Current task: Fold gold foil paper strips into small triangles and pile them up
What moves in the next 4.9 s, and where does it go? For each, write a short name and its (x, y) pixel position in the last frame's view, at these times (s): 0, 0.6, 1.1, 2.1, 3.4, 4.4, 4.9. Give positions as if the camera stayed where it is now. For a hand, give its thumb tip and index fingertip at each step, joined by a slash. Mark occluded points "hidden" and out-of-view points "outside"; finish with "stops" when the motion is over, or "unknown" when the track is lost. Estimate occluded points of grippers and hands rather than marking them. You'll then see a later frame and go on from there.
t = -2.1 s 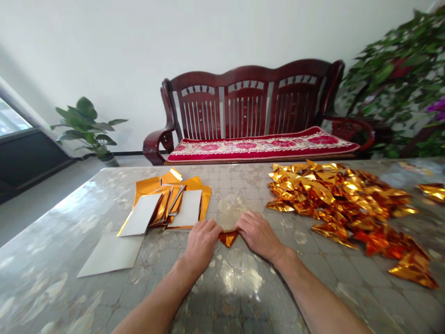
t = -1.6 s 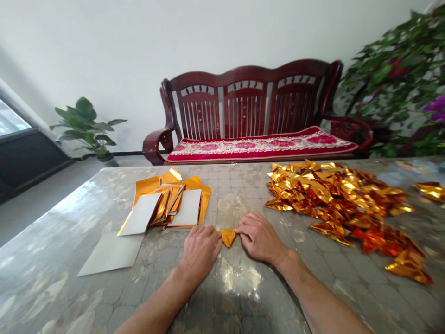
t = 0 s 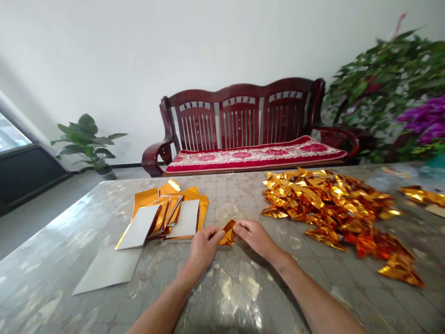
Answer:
folded gold foil paper piece: (227, 233) (229, 234) (231, 231) (228, 247) (230, 248) (226, 229) (226, 230)
left hand: (222, 231)/(224, 239) (226, 236)/(226, 242) (222, 233)/(223, 241) (227, 232)/(225, 236) (227, 233)/(222, 236) (218, 226)/(212, 232) (218, 226)/(211, 232)
right hand: (233, 226)/(232, 234) (232, 233)/(237, 245) (226, 233)/(230, 234) (230, 236)/(233, 243) (231, 234)/(228, 240) (239, 224)/(237, 219) (238, 224)/(234, 222)

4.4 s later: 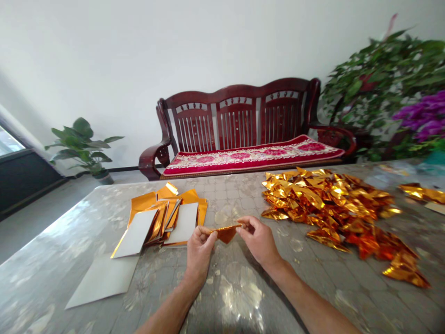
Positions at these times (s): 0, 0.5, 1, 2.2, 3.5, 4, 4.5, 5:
left hand: (218, 231)/(211, 237) (217, 230)/(211, 237) (216, 230)/(209, 236) (215, 236)/(213, 239) (218, 241)/(220, 241) (216, 241)/(218, 243) (220, 241)/(228, 241) (219, 242)/(231, 240)
right hand: (239, 228)/(237, 222) (238, 228)/(234, 226) (236, 228)/(231, 225) (241, 229)/(233, 223) (241, 230)/(237, 224) (242, 232)/(238, 235) (240, 237)/(234, 240) (241, 237)/(234, 241)

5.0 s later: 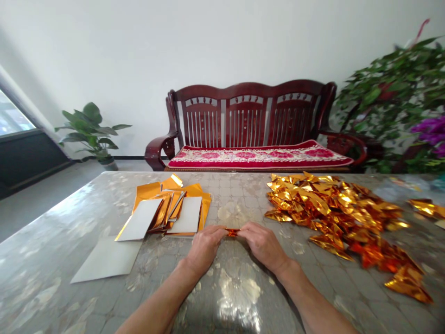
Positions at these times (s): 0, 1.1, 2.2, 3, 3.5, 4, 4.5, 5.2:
left hand: (222, 236)/(233, 236) (226, 228)/(226, 220) (229, 225)/(226, 227) (230, 223)/(224, 225) (231, 225)/(226, 226) (224, 224)/(227, 227) (229, 223)/(227, 227) unknown
right hand: (243, 234)/(236, 237) (240, 231)/(233, 228) (238, 223)/(235, 228) stops

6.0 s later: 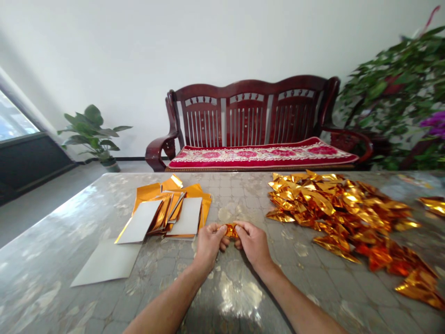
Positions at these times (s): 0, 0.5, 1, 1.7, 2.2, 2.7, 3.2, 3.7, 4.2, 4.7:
left hand: (230, 224)/(227, 232) (232, 227)/(228, 236) (230, 226)/(230, 229) (226, 220)/(224, 219) (232, 227)/(230, 223) (225, 220)/(228, 228) (239, 237)/(234, 229) (237, 235)/(235, 231) (235, 234)/(233, 230) (234, 236)/(230, 226)
right hand: (237, 226)/(231, 223) (238, 229)/(230, 224) (243, 226)/(237, 214) (253, 220)/(244, 214) (249, 220)/(241, 214) (249, 230)/(240, 214) (240, 231)/(237, 215) (240, 232)/(237, 214) (240, 232)/(233, 222) (239, 233)/(231, 230)

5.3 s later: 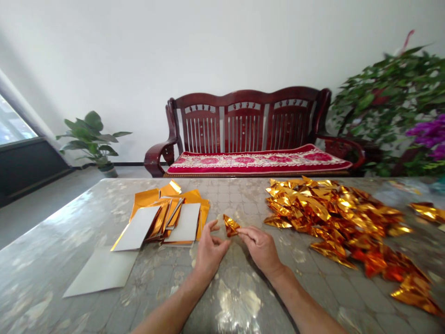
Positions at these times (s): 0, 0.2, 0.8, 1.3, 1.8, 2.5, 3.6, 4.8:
folded gold foil paper piece: (231, 226) (231, 226) (226, 229) (226, 232) (227, 233) (224, 233) (227, 234) (239, 219)
left hand: (228, 239)/(217, 222) (224, 240)/(223, 226) (232, 241)/(234, 240) (225, 236)/(227, 241) (228, 238)/(231, 238) (226, 239)/(229, 242) (225, 239)/(229, 235) (214, 231)/(214, 225)
right hand: (241, 234)/(234, 232) (239, 237)/(231, 234) (235, 241)/(230, 241) (236, 238)/(232, 233) (234, 238)/(229, 236) (235, 240)/(231, 242) (242, 241)/(231, 234) (256, 228)/(247, 226)

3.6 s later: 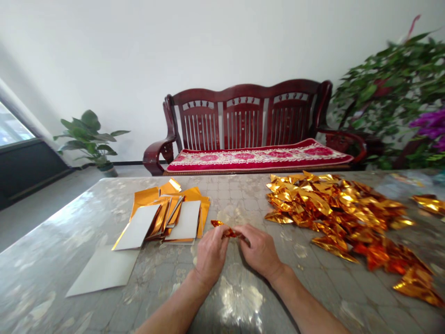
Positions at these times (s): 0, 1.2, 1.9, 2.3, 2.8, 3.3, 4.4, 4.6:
folded gold foil paper piece: (228, 231) (240, 215) (302, 203) (313, 202) hidden hidden hidden hidden
left hand: (226, 236)/(229, 232) (214, 228)/(215, 222) (219, 231)/(221, 231) (219, 232)/(220, 232) (199, 221)/(200, 218) (171, 221)/(167, 217) unknown
right hand: (243, 238)/(231, 231) (257, 224)/(248, 222) (307, 208)/(301, 204) (320, 212)/(314, 204) (272, 222)/(261, 223) (267, 230)/(254, 231) stops

